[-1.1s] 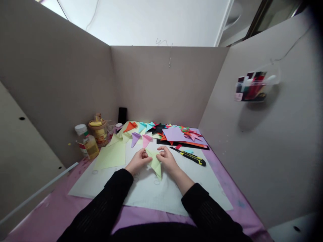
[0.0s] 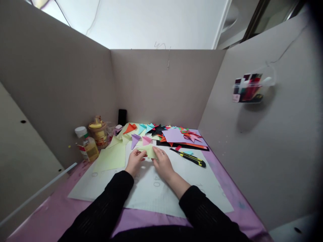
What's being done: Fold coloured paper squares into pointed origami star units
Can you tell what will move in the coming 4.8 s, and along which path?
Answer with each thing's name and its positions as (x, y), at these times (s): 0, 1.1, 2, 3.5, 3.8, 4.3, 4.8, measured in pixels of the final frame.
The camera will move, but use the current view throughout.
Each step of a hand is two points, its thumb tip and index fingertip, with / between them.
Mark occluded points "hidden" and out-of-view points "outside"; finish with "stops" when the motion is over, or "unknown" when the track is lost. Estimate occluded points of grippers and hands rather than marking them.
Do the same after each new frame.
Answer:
light green folded paper: (147, 152) (156, 160) (152, 152) (151, 155) (151, 156) (151, 156) (154, 163)
left hand: (146, 151)/(145, 150) (148, 153)/(148, 150) (144, 149)/(145, 148) (145, 150)/(143, 143) (153, 155)/(147, 144) (153, 156)/(148, 144) (153, 159)/(154, 158)
right hand: (154, 159)/(152, 148) (159, 151)/(160, 150) (157, 158)/(158, 156) (158, 155)/(156, 156) (157, 156)/(155, 156) (157, 157)/(154, 158) (157, 159)/(155, 159)

